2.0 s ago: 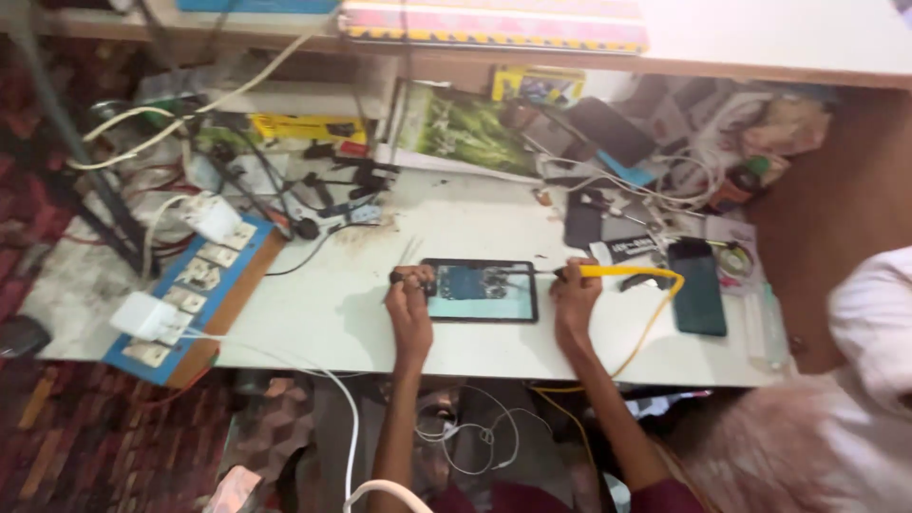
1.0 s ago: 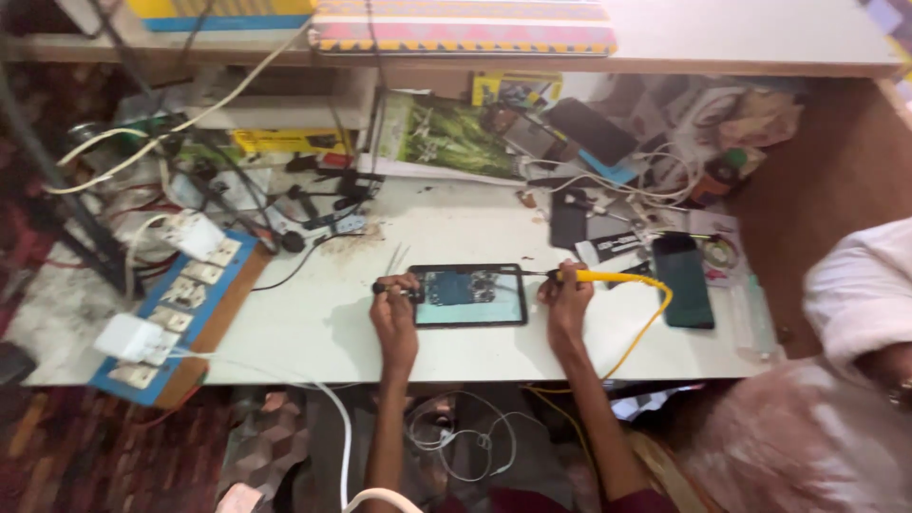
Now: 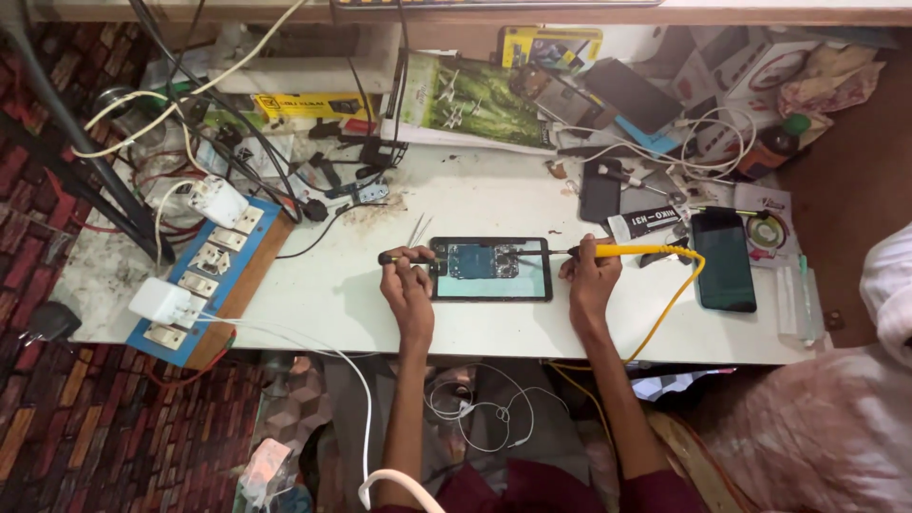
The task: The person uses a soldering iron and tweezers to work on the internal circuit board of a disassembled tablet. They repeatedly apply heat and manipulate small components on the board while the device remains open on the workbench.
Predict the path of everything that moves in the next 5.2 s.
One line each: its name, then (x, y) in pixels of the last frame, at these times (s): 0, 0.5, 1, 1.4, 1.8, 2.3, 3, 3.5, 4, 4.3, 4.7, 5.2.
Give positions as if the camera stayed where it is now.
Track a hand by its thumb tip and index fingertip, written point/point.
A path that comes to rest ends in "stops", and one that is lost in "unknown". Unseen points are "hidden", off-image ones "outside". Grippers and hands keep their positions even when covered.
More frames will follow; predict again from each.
yellow soldering iron: (603, 251) (601, 252) (587, 249) (584, 252) (584, 259) (584, 278) (639, 271) (565, 215) (548, 208) (546, 202) (550, 197) (571, 199)
small black-handled screwdriver: (393, 259) (404, 255) (397, 258) (393, 262) (395, 266) (410, 263) (414, 267) (401, 268) (397, 266) (400, 265) stops
left hand: (403, 256)/(417, 260) (414, 252)/(427, 256) (407, 255)/(419, 260) (402, 259)/(414, 264) (404, 262)/(417, 265) (418, 256)/(431, 262) (423, 263)/(435, 268) (410, 262)/(422, 268) (406, 262)/(418, 267) (409, 262)/(421, 267) stops
right hand: (589, 234)/(583, 252) (585, 233)/(581, 252) (569, 230)/(566, 250) (565, 231)/(560, 251) (568, 246)/(566, 239) (570, 264)/(572, 250) (623, 251)/(608, 253) (537, 217)/(539, 224) (523, 215)/(527, 222) (522, 213)/(526, 216) (526, 205)/(530, 205) (548, 204)/(549, 211)

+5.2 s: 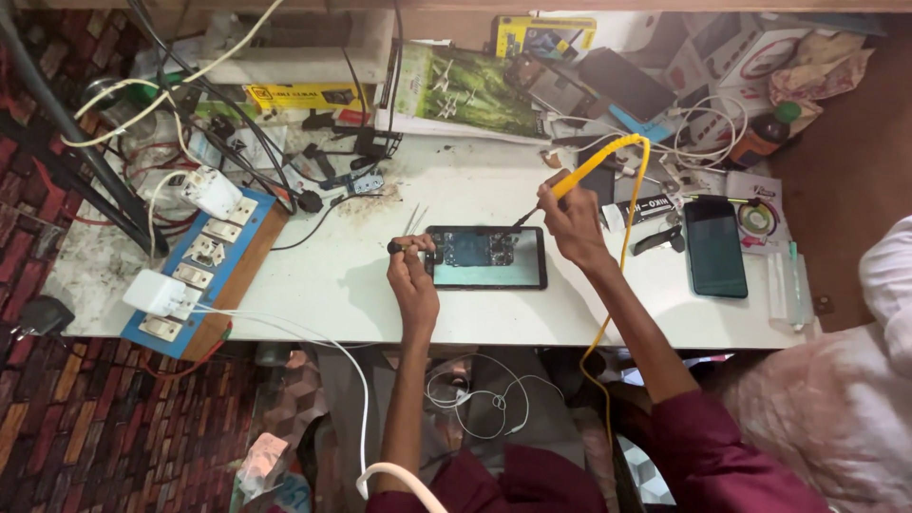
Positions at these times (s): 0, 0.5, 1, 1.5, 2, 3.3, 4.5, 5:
yellow soldering iron: (566, 184) (589, 221) (581, 265) (565, 271) (584, 271) (538, 293) (508, 288) (521, 294)
right hand: (543, 189)/(544, 196) (565, 213)/(563, 222) (559, 253)/(559, 257) (543, 264)/(548, 258) (564, 257)/(559, 259) (516, 285)/(525, 276) (490, 278)/(496, 268) (504, 285)/(510, 276)

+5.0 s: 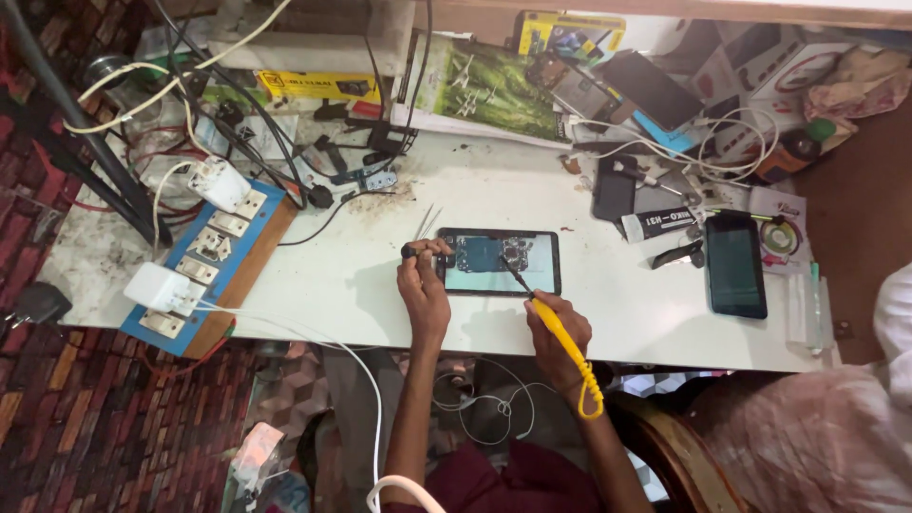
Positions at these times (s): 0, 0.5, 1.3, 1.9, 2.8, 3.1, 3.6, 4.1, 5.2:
yellow soldering iron: (549, 316) (542, 328) (580, 310) (604, 286) (604, 252) (602, 243) (598, 205) (603, 211) (571, 212)
right hand: (530, 306)/(538, 297) (525, 311)/(533, 303) (561, 296)/(569, 290) (586, 270)/(580, 274) (581, 241)/(576, 246) (580, 234)/(574, 240) (567, 207)/(566, 225) (579, 196)/(578, 212) (547, 210)/(552, 215)

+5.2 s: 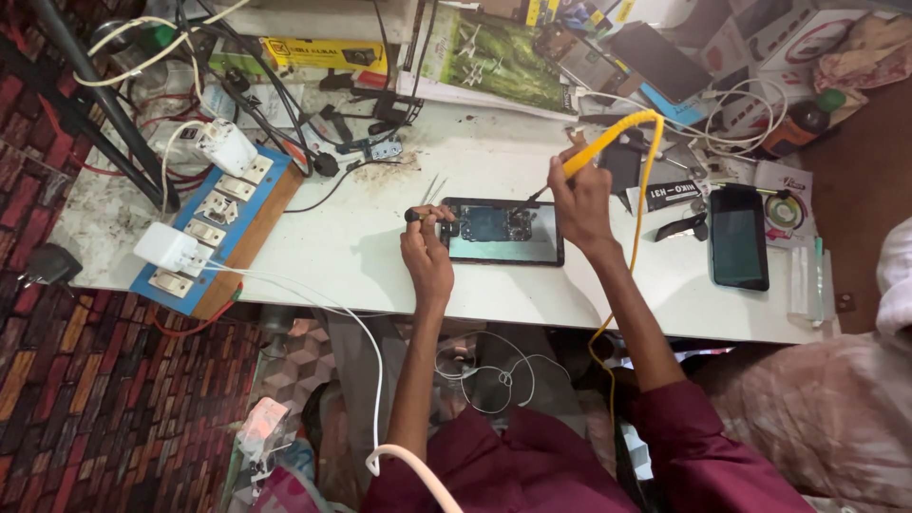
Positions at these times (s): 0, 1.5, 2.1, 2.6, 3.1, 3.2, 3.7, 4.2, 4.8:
yellow soldering iron: (577, 162) (586, 202) (580, 252) (563, 262) (551, 267) (545, 267) (535, 272) (538, 281) (525, 283)
right hand: (553, 161)/(558, 167) (560, 199)/(565, 203) (557, 238)/(564, 236) (541, 243)/(550, 241) (530, 244)/(539, 242) (526, 245)/(535, 241) (518, 246)/(532, 253) (532, 245)/(541, 270) (519, 246)/(530, 271)

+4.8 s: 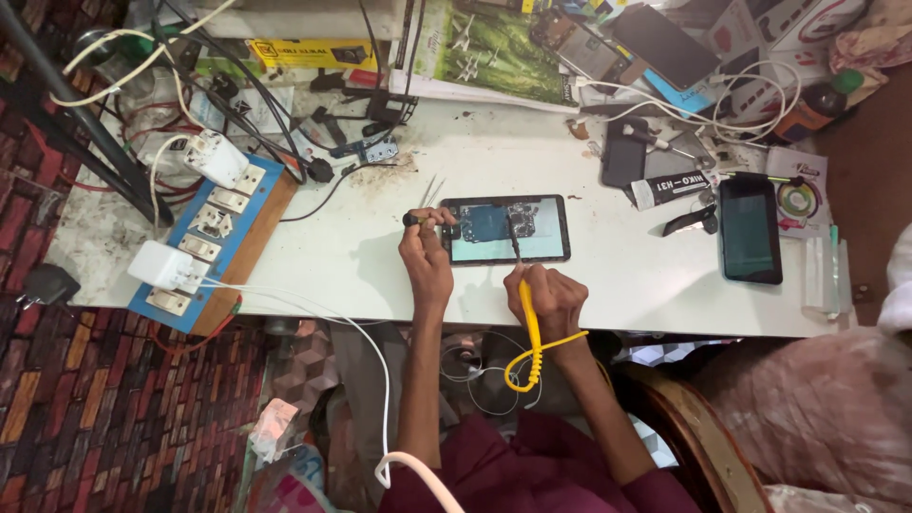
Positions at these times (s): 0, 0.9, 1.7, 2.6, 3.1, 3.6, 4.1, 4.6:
yellow soldering iron: (527, 302) (521, 310) (607, 268) (625, 271) (625, 275) (623, 276) (613, 271) (599, 247)
right hand: (520, 262)/(532, 290) (520, 268)/(529, 298) (587, 244)/(603, 248) (606, 245)/(606, 257) (605, 251)/(609, 266) (602, 250)/(607, 267) (593, 246)/(598, 262) (581, 239)/(583, 231)

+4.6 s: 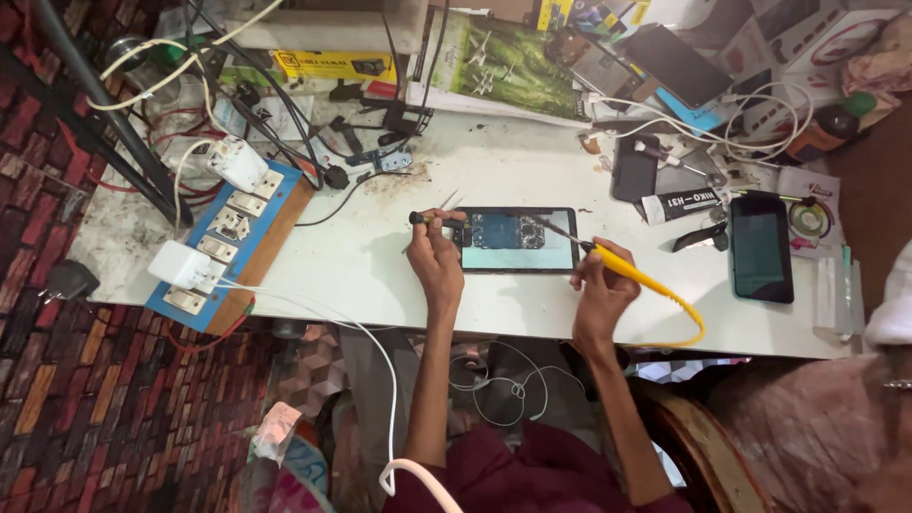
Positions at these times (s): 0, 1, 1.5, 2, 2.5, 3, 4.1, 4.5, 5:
yellow soldering iron: (611, 259) (582, 245) (577, 243) (577, 239) (578, 240) (561, 235) (553, 224) (582, 231) (580, 230)
small black-handled screwdriver: (423, 218) (425, 223) (423, 219) (424, 217) (426, 218) (425, 218) (417, 236) (419, 228) (419, 222)
left hand: (434, 217)/(448, 218) (434, 219)/(448, 220) (432, 216)/(446, 216) (435, 213)/(449, 215) (436, 213)/(450, 214) (434, 213)/(448, 216) (426, 231)/(448, 239) (427, 223)/(448, 231) (429, 217)/(449, 227)
right hand: (593, 251)/(596, 244) (563, 232)/(564, 242) (559, 229)/(559, 239) (559, 227)/(559, 235) (561, 226)/(561, 236) (538, 221)/(546, 233) (531, 213)/(540, 227) (563, 216)/(563, 227) (562, 214)/(559, 226)

